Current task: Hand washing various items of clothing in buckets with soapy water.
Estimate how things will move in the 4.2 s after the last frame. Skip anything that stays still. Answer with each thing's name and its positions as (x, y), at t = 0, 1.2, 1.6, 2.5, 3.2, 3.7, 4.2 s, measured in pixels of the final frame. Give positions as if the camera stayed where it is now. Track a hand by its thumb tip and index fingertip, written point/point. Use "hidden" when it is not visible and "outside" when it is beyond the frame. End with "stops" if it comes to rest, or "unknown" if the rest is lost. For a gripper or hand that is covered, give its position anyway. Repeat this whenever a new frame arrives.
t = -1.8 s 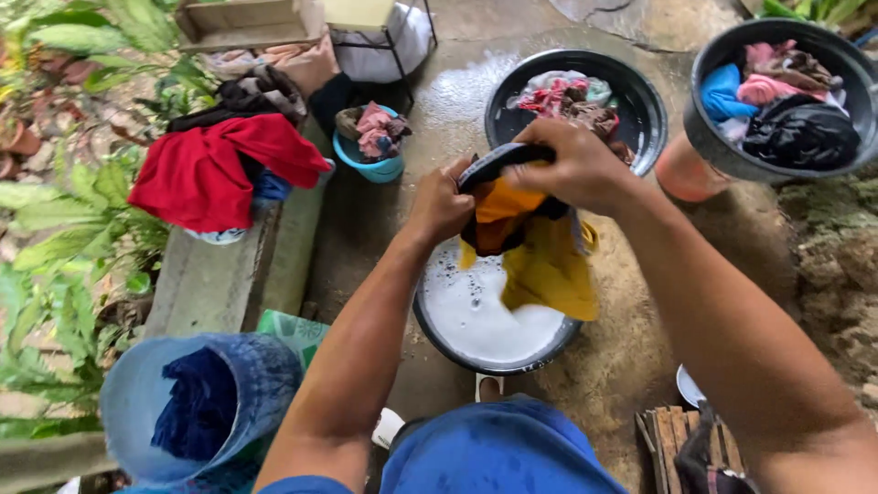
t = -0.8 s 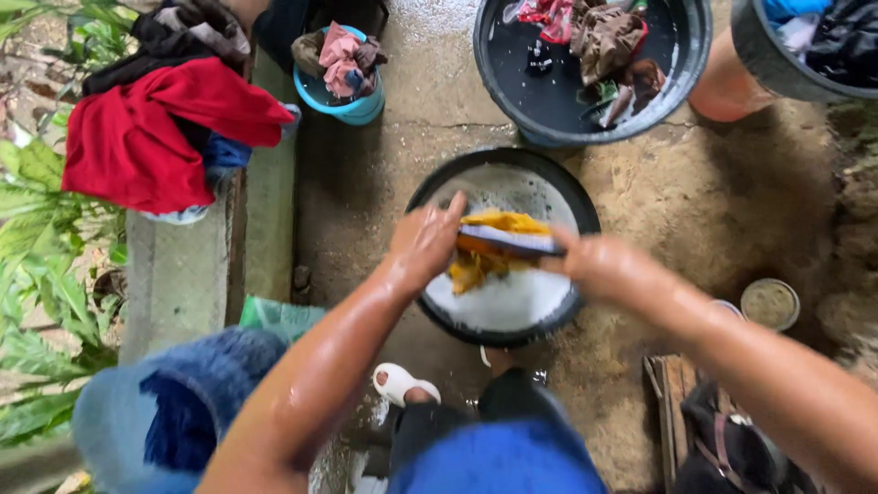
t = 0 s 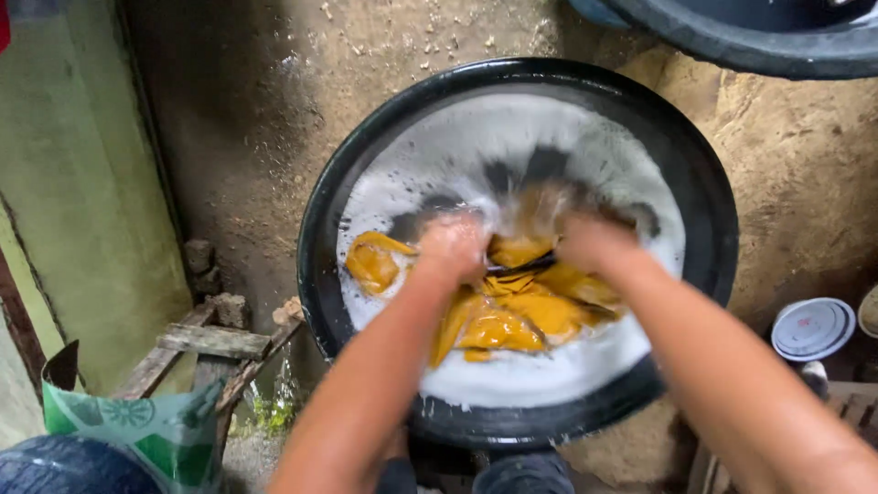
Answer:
mustard yellow shorts with dark waistband: (510, 299) outside (571, 232) (554, 234) outside outside outside
right hand: (563, 245)/(565, 232) outside (638, 256)/(635, 194) (569, 238)/(584, 207) unknown

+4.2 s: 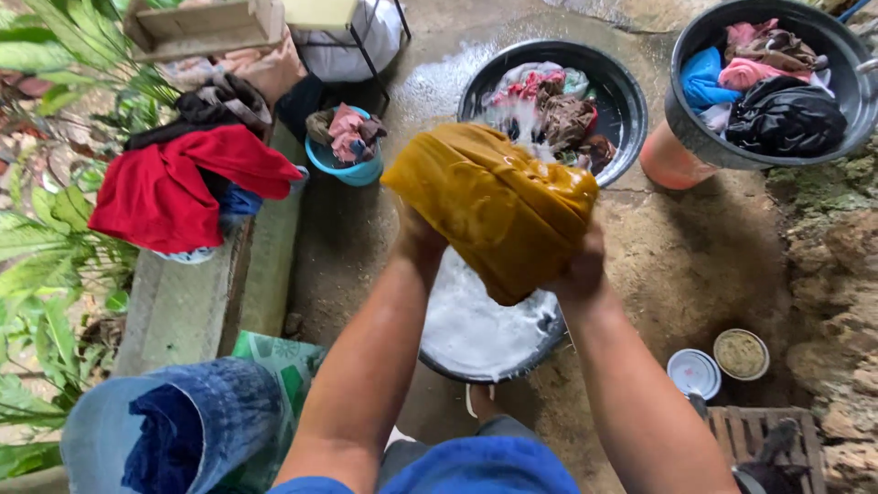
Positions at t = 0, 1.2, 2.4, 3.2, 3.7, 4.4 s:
mustard yellow shorts with dark waistband: (494, 206) (494, 94) (459, 132) (573, 67) hidden hidden
left hand: (447, 172)/(462, 153) (444, 51)/(490, 62) (469, 127)/(467, 132) (349, 278)/(354, 280) (220, 277)/(222, 264) outside
right hand: (577, 220)/(541, 182) (523, 74)/(531, 69) (426, 208)/(422, 191) (611, 82)/(598, 90) (307, 209)/(310, 210) outside

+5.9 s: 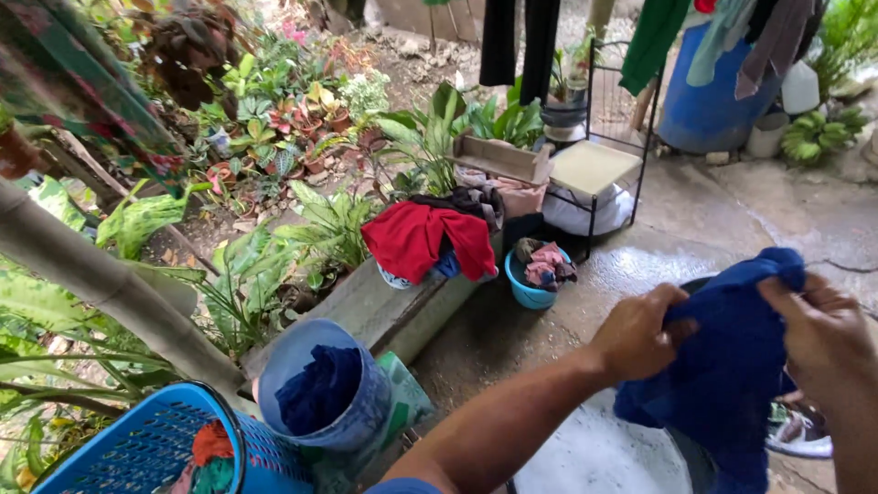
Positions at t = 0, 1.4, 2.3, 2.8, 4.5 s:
royal blue garment: (720, 360) (623, 178) (603, 355) (521, 347) (526, 336)
right hand: (759, 285)/(755, 280) (684, 257)/(690, 250) (687, 346)/(678, 338) (587, 386)/(568, 349) (562, 316)/(562, 294)

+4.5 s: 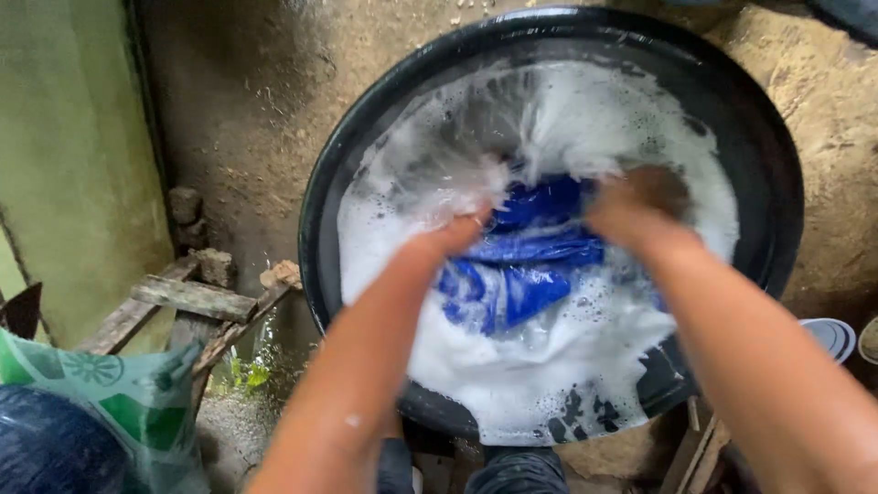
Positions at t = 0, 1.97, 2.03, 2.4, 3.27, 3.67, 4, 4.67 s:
royal blue garment: (524, 254) hidden hidden hidden (586, 388) outside hidden hidden

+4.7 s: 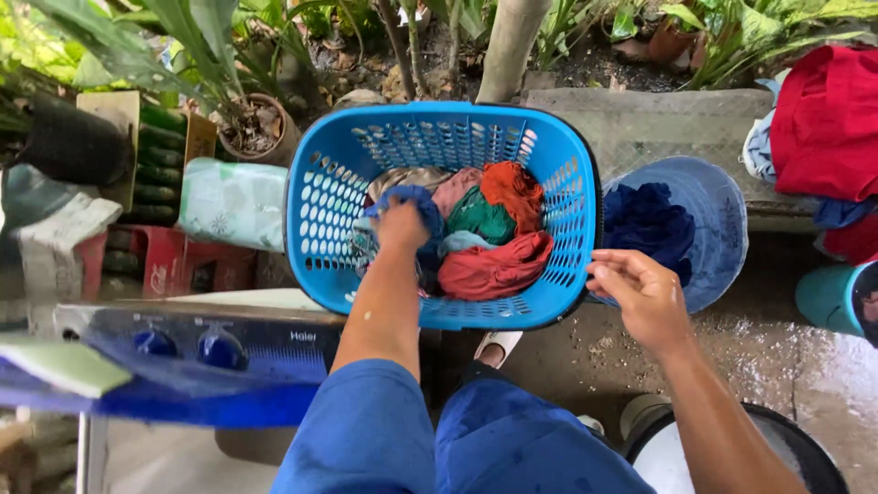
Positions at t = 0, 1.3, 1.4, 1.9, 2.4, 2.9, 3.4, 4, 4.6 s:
lighter blue shorts with elastic waistband: (409, 217) outside outside outside outside outside outside outside outside
left hand: (425, 218)/(416, 200) outside outside outside outside outside outside outside outside
right hand: (603, 268)/(595, 254) outside outside outside outside outside outside outside outside

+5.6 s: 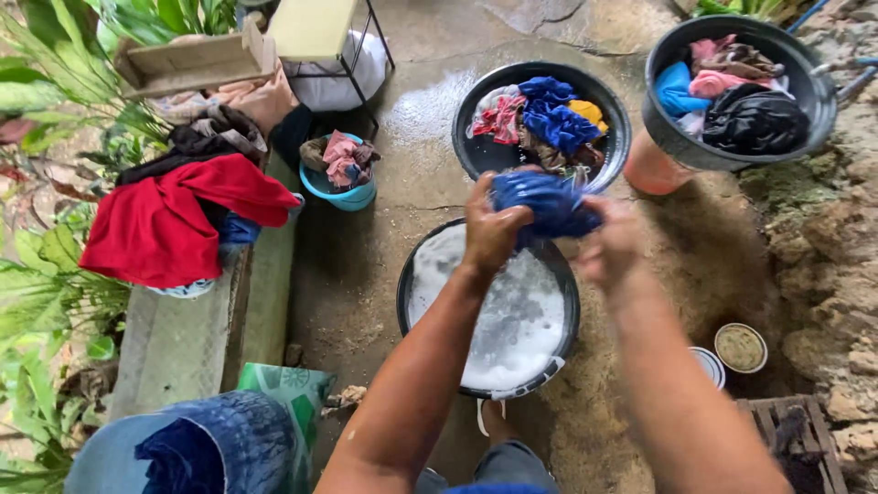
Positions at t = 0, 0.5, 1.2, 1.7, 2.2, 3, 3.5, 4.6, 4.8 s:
lighter blue shorts with elastic waistband: (542, 206) (542, 286) (511, 378) (530, 311) (486, 257) (541, 142) (564, 204) (509, 268) (505, 267)
left hand: (534, 212)/(527, 178) (566, 235)/(558, 221) (540, 375)/(533, 368) (520, 254)/(525, 285) (470, 245)/(463, 194) (523, 131)/(540, 117) (565, 174)/(583, 186) (519, 235)/(527, 247) (511, 242)/(518, 252)
right hand: (591, 192)/(579, 181) (572, 271)/(572, 270) (452, 414)/(451, 399) (569, 320)/(566, 311) (514, 250)/(550, 238) (576, 135)/(586, 129) (546, 254)/(582, 267) (483, 273)/(508, 298) (483, 267)/(509, 294)

